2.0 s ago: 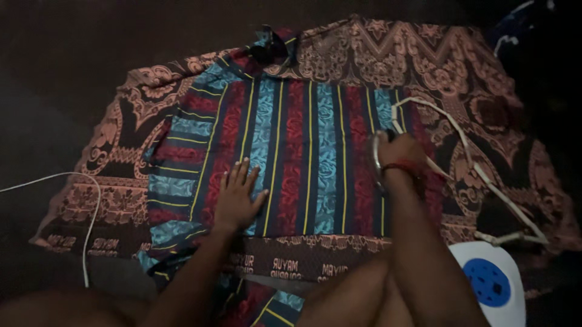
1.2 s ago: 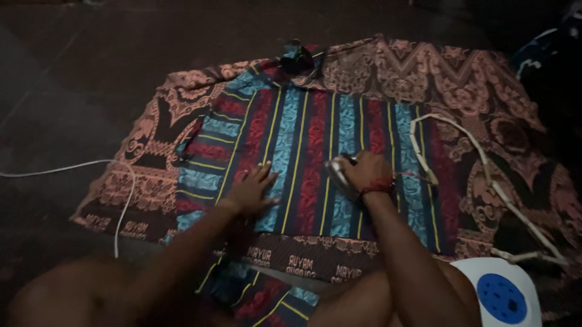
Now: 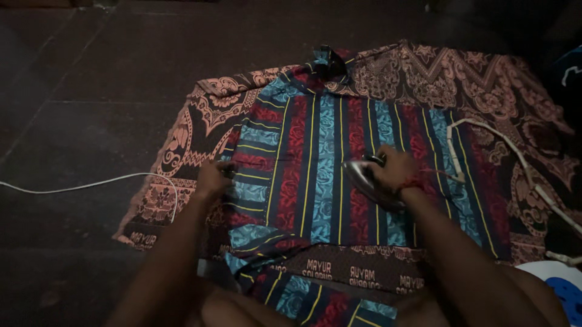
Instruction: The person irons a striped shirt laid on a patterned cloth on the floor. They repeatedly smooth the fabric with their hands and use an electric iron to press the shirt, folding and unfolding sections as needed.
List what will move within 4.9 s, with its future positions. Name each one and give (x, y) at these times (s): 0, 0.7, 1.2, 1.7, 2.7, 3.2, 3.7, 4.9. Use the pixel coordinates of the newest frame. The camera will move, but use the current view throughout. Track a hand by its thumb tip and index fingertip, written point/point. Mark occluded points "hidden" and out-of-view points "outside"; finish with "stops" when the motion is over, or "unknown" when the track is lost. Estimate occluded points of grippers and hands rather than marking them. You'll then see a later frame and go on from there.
electric iron: (371, 181) (360, 187) (338, 178) (311, 175) (275, 177) (250, 183) (247, 191) (257, 201)
left hand: (230, 181)/(234, 166) (229, 182)/(228, 162) (233, 182)/(220, 159) (231, 185)/(225, 159) (233, 171)/(227, 160) (231, 167)/(224, 157) (228, 166)/(224, 154) (241, 215)/(234, 224)
right hand: (366, 161)/(382, 156) (353, 167)/(368, 164) (333, 158)/(348, 157) (302, 158)/(317, 154) (267, 162)/(282, 157) (243, 172)/(255, 161) (235, 182)/(250, 169) (246, 186)/(264, 176)

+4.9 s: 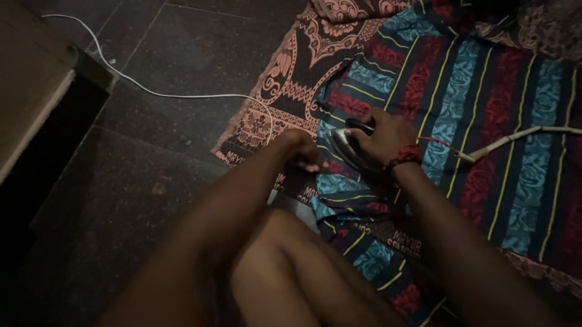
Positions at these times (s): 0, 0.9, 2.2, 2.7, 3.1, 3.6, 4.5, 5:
electric iron: (355, 150) (367, 162) (392, 145) (379, 133) (455, 154) (487, 202) outside outside
left hand: (326, 160)/(317, 167) (319, 166)/(309, 168) (336, 129)/(341, 99) (339, 151)/(340, 97) (340, 154)/(340, 97) (412, 184)/(423, 144) (412, 187)/(427, 151) outside
right hand: (347, 130)/(368, 124) (357, 148)/(374, 136) (389, 129)/(406, 120) (374, 117)/(391, 110) (455, 133)/(474, 130) (481, 189)/(500, 179) outside outside

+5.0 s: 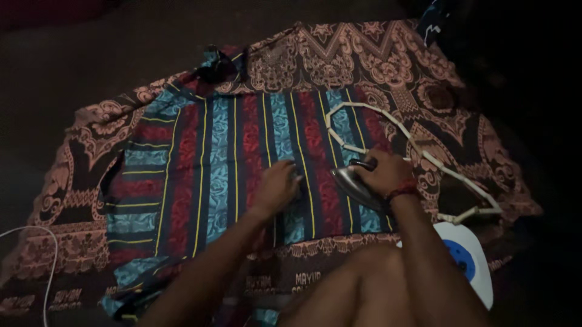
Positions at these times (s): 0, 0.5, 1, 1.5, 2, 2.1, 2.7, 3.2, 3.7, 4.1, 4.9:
electric iron: (361, 184) (359, 181) (365, 187) (367, 188) (362, 188) (361, 189) (367, 184) (370, 185) (356, 192) (348, 183) (425, 178)
left hand: (299, 177)/(295, 165) (334, 145)/(341, 131) (345, 140)/(354, 123) (349, 134)/(351, 126) (355, 139)/(355, 128) (352, 135)/(353, 120) (359, 135)/(362, 128) (329, 135)/(327, 126) (321, 193)/(302, 164) (320, 194)/(302, 164) (316, 195)/(298, 163)
right hand: (350, 169)/(368, 162) (348, 168)/(368, 165) (353, 162)/(373, 167) (358, 166)/(377, 168) (350, 168)/(369, 169) (351, 166)/(369, 167) (356, 163)/(374, 165) (363, 159)/(380, 162) (347, 170)/(363, 168) (341, 163)/(355, 157) (433, 151)/(452, 152)

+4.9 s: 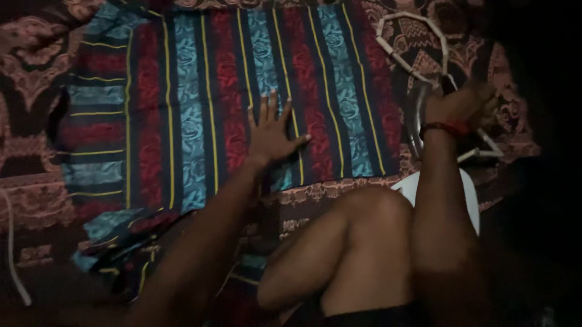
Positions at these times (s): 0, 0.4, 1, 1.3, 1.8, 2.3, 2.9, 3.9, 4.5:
striped shirt: (232, 104) (232, 104) (235, 124) (242, 108) (247, 114) (256, 103) (263, 101) (242, 112) (240, 113)
left hand: (307, 137)/(288, 101) (168, 177)/(145, 194) (145, 200)/(142, 202) (150, 193)/(144, 192) (165, 204)/(156, 202) (150, 212)/(141, 205) (152, 125)/(146, 119) (214, 166)/(215, 151) (217, 174)/(221, 158)
right hand: (441, 86)/(463, 87) (270, 203)/(265, 183) (230, 282)/(198, 271) (320, 113)/(311, 102) (307, 132)/(337, 129) (321, 122)/(325, 123) (366, 69)/(375, 64) (354, 46)/(352, 44) (327, 73)/(333, 53)

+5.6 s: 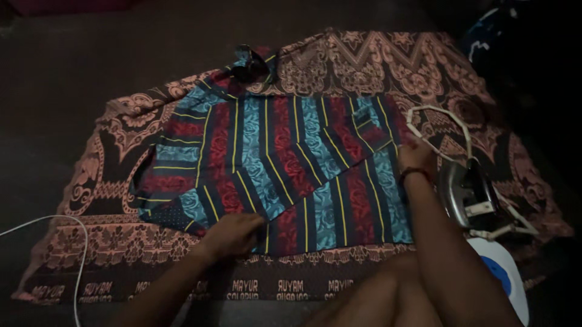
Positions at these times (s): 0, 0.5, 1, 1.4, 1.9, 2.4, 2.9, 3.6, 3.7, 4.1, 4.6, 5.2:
electric iron: (469, 195) (472, 187) (356, 162) (214, 218) (217, 218) (253, 193) (287, 181) (337, 155) (342, 148) (345, 136) (356, 139) (339, 143)
striped shirt: (284, 171) (298, 166) (299, 169) (286, 166) stops
left hand: (256, 237)/(262, 226) (236, 187)/(227, 176) (199, 198)/(189, 197) (195, 199)/(186, 200) (194, 201)/(184, 195) (227, 189)/(209, 170) (243, 195)/(219, 169) (247, 205)/(244, 177) (248, 206)/(245, 177) (249, 205)/(247, 176) (249, 202)/(246, 173) (262, 214)/(250, 173)
right hand: (406, 139)/(407, 132) (441, 150)/(445, 139) (359, 153)/(362, 139) (224, 207)/(220, 195) (229, 199)/(233, 186) (264, 168)/(272, 160) (297, 164)/(300, 153) (342, 136)/(348, 130) (348, 134)/(350, 129) (348, 129)/(352, 122) (354, 124)/(362, 118) (339, 134)/(342, 125)

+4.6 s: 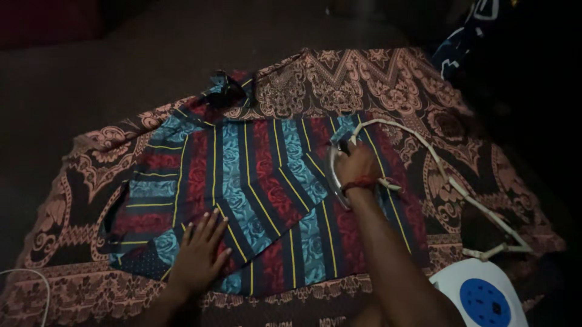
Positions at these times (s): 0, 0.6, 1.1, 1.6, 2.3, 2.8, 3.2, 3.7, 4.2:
electric iron: (340, 173) (319, 182) (292, 197) (353, 172) (390, 192) (464, 220) stops
left hand: (229, 246)/(224, 214) (244, 261)/(228, 214) (244, 263)/(227, 214) (236, 264)/(221, 218) (239, 266)/(223, 220) (247, 288)/(241, 233) outside/(251, 307) (223, 268)/(221, 273) (221, 271)/(219, 270)
right hand: (337, 151)/(344, 144) (321, 165)/(324, 154) (300, 180)/(306, 166) (356, 153)/(358, 145) (397, 169)/(399, 158) (424, 166)/(428, 158) (371, 170)/(371, 162) (361, 168)/(362, 159) (361, 167)/(364, 158)

